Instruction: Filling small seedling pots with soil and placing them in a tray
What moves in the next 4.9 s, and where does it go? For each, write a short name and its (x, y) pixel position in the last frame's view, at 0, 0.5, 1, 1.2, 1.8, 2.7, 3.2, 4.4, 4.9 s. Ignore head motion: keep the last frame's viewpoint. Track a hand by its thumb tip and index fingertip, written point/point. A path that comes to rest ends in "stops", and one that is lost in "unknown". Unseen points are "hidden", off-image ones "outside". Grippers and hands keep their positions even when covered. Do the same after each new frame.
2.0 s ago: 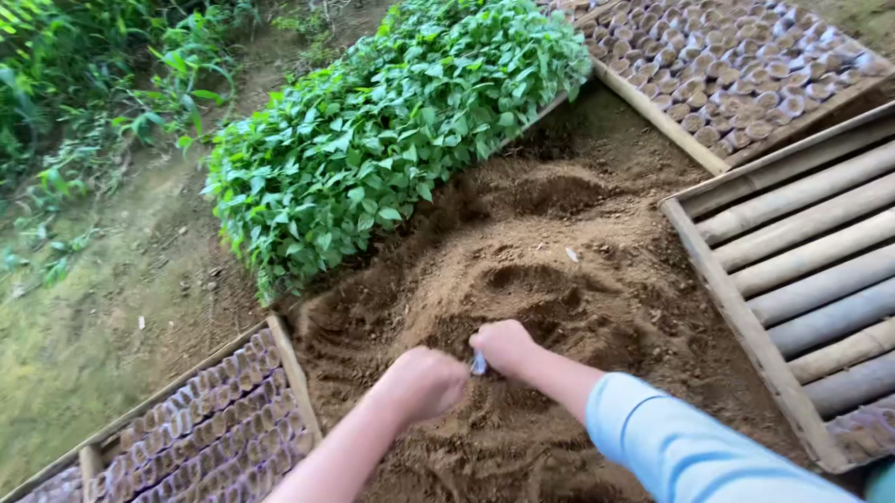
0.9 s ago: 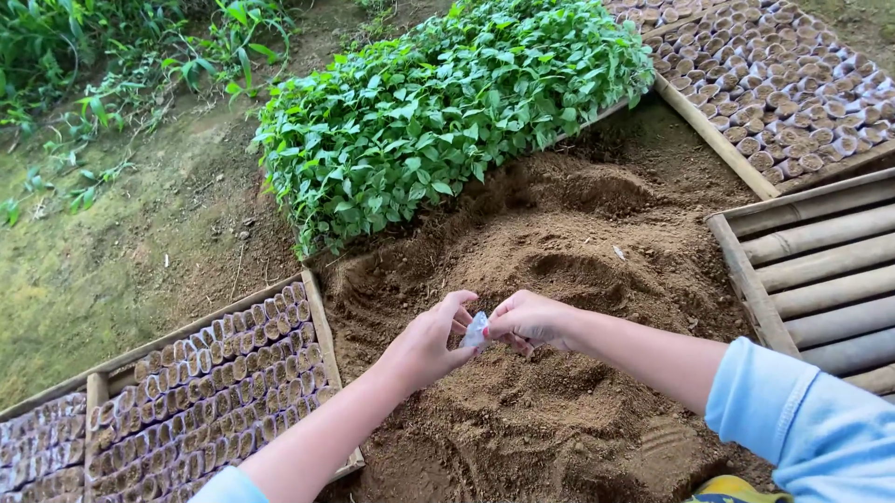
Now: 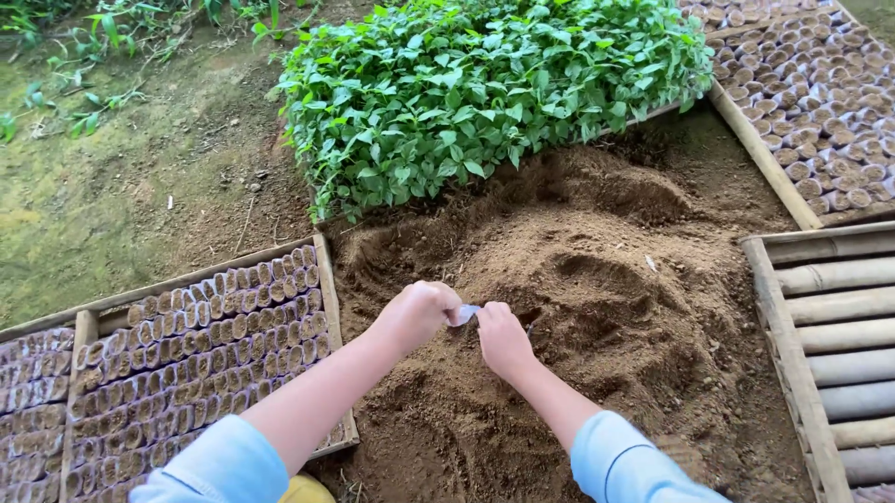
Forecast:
small translucent plastic seedling pot: (464, 313) (456, 311) (465, 326) (466, 330) (467, 327) (468, 322) (456, 328) (475, 338) (474, 336)
left hand: (445, 315)/(453, 324) (452, 312)/(458, 311) (453, 328)/(456, 327) (463, 328)/(460, 325) (465, 333)/(463, 325) (464, 329)/(468, 320) (450, 337)/(460, 319) (470, 349)/(471, 337) (468, 344)/(477, 328)
right hand: (484, 331)/(481, 317) (463, 340)/(478, 353) (511, 256)/(504, 285) (509, 251)/(503, 291) (504, 252)/(492, 296) (481, 251)/(465, 289) (483, 294)/(478, 290) (486, 322)/(479, 312) (506, 337)/(493, 320)

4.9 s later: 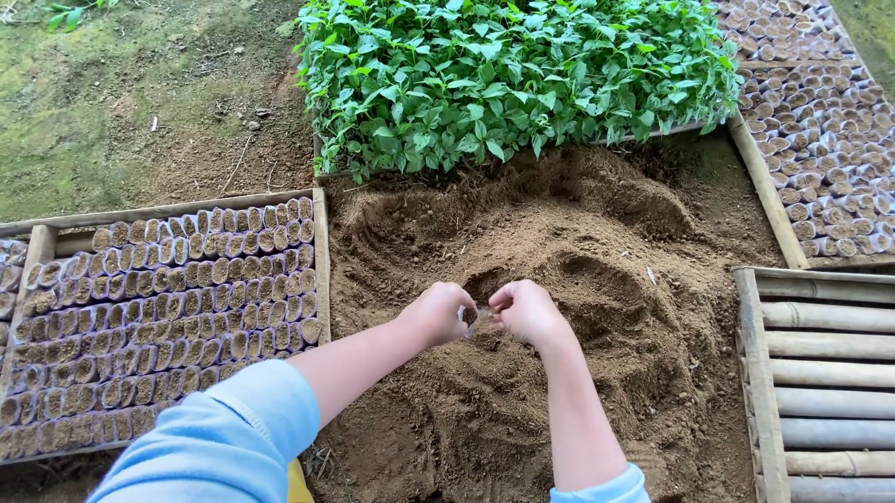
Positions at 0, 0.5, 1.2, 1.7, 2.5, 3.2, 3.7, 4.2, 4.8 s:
small translucent plastic seedling pot: (467, 320) (463, 319) (467, 330) (481, 316) (473, 299) (483, 294) (486, 281) stops
left hand: (460, 327)/(471, 312) (453, 326)/(468, 310) (459, 338)/(474, 325) (474, 328)/(484, 308) (466, 304)/(479, 289) (480, 312)/(486, 284) (490, 302)/(490, 274) (491, 303)/(489, 278) (488, 306)/(491, 284)
right hand: (500, 326)/(488, 308) (483, 355)/(481, 341) (475, 326)/(467, 312) (499, 275)/(513, 234) (474, 305)/(477, 284) (481, 296)/(497, 265) (495, 287)/(497, 258) (517, 287)/(481, 272) (514, 293)/(482, 275)

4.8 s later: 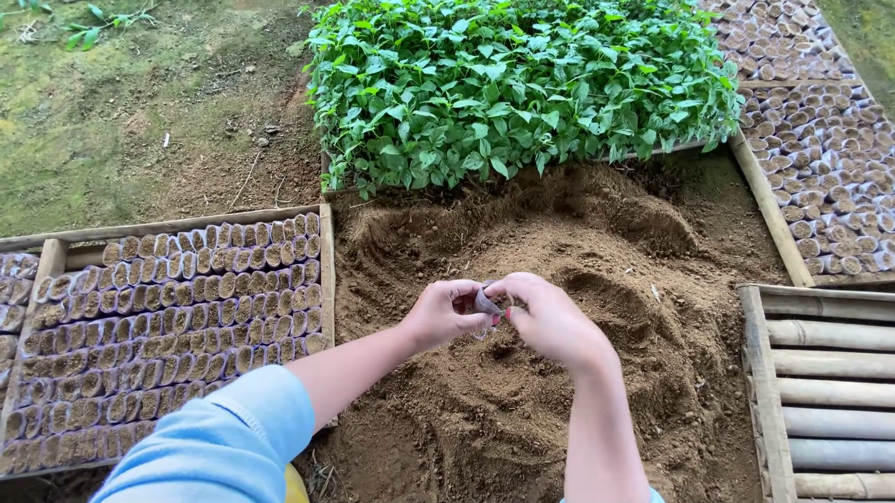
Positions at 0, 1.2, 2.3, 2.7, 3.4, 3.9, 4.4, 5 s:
small translucent plastic seedling pot: (488, 300) (478, 319) stops
left hand: (489, 324)/(492, 301) (483, 337)/(483, 304) (491, 351)/(493, 316) (491, 346)/(490, 322) (484, 345)/(486, 323) (487, 343)/(491, 317) (480, 351)/(483, 319) (486, 341)/(489, 307)
right hand: (515, 311)/(483, 293) (508, 348)/(499, 332) (486, 314)/(487, 291) (487, 333)/(481, 316) (478, 301)/(482, 296) (480, 327)/(478, 321) (507, 293)/(506, 274) (477, 327)/(481, 305)

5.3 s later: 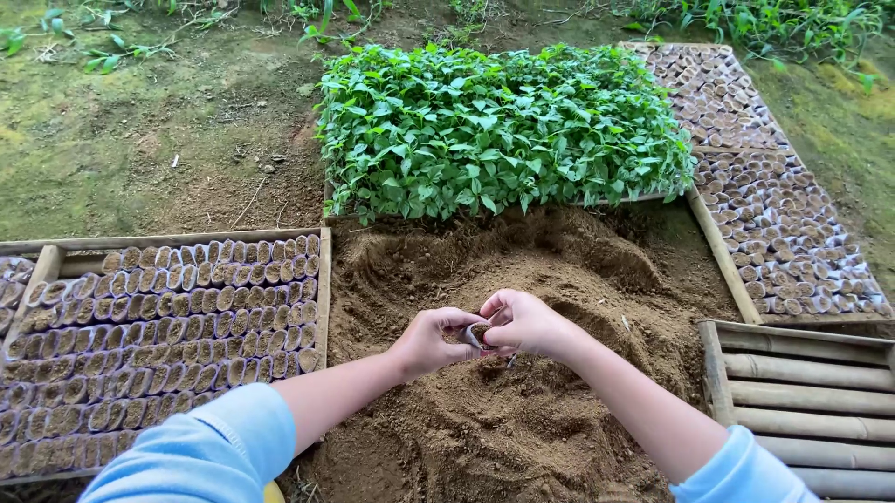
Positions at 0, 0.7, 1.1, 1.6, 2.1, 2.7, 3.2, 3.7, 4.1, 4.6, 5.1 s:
small translucent plastic seedling pot: (478, 335) (495, 355) (502, 364) (508, 368) (503, 370) (505, 359) (512, 361) (518, 361) (507, 358) (507, 358) (511, 366)
left hand: (482, 353)/(485, 323) (499, 376)/(508, 349) (506, 388)/(504, 354) (508, 396)/(515, 363) (512, 397)/(525, 356) (517, 383)/(528, 333) (514, 383)/(521, 322) (509, 365)/(522, 320) (526, 391)/(526, 333) (524, 390)/(526, 353) (525, 395)/(529, 363)
right hand: (490, 342)/(483, 317) (502, 366)/(518, 362) (536, 313)/(534, 272) (505, 371)/(500, 361) (499, 374)/(502, 355) (503, 355)/(509, 348) (510, 352)/(513, 341) (515, 349)/(517, 341) (506, 354)/(509, 340) (508, 358)/(506, 344) (501, 356)/(503, 345)

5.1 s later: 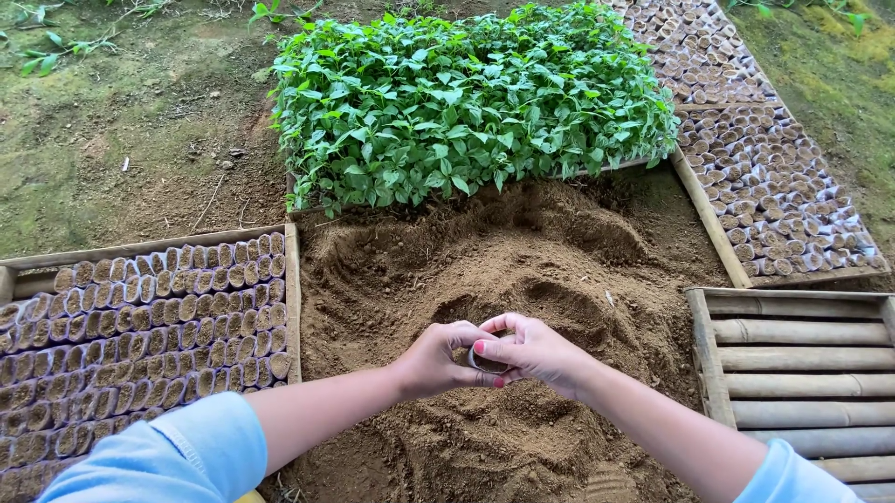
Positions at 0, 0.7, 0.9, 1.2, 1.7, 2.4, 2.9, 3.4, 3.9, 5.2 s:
small translucent plastic seedling pot: (488, 358) (490, 351) (495, 353) (490, 354) (493, 352) (485, 351) (481, 355) (482, 353) (481, 356) (468, 351)
left hand: (503, 388)/(506, 354) (505, 378)/(508, 337) (498, 368)/(507, 329) (499, 393)/(510, 313) (496, 375)/(515, 316) (507, 383)/(517, 309) (503, 383)/(514, 318) (500, 376)/(510, 308) (500, 384)/(511, 310) (480, 380)/(490, 341)
right hand: (476, 348)/(481, 335) (478, 346)/(476, 326) (479, 344)/(476, 325) (478, 348)/(480, 330) (479, 349)/(473, 326) (483, 332)/(473, 322) (469, 356)/(466, 327) (483, 359)/(474, 318) (493, 364)/(472, 325) (488, 402)/(479, 399)

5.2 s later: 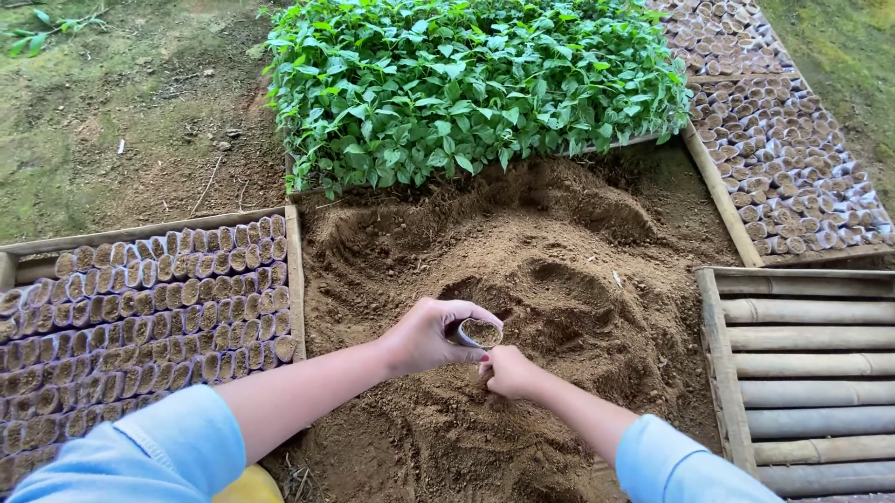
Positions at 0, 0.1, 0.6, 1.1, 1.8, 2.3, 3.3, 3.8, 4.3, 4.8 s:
small translucent plastic seedling pot: (475, 334) (475, 337) (468, 339) (479, 352) (476, 357) (470, 351) (468, 335) (464, 334) (462, 339) (465, 342)
left hand: (487, 363)/(498, 324) (485, 364)/(496, 329) (481, 366)/(486, 336) (488, 387)/(495, 357) (484, 393)/(491, 354) (480, 384)/(485, 348) (482, 367)/(488, 333) (471, 366)/(477, 331) (467, 372)/(475, 336) (478, 379)/(482, 358)
right hand: (495, 384)/(485, 382) (491, 383)/(489, 376) (498, 342)/(482, 327) (508, 381)/(482, 351) (505, 340)/(499, 345) (498, 357)/(488, 345) (491, 342)/(483, 343) (495, 337)/(485, 316) (509, 309)/(498, 297) (476, 363)/(466, 341)

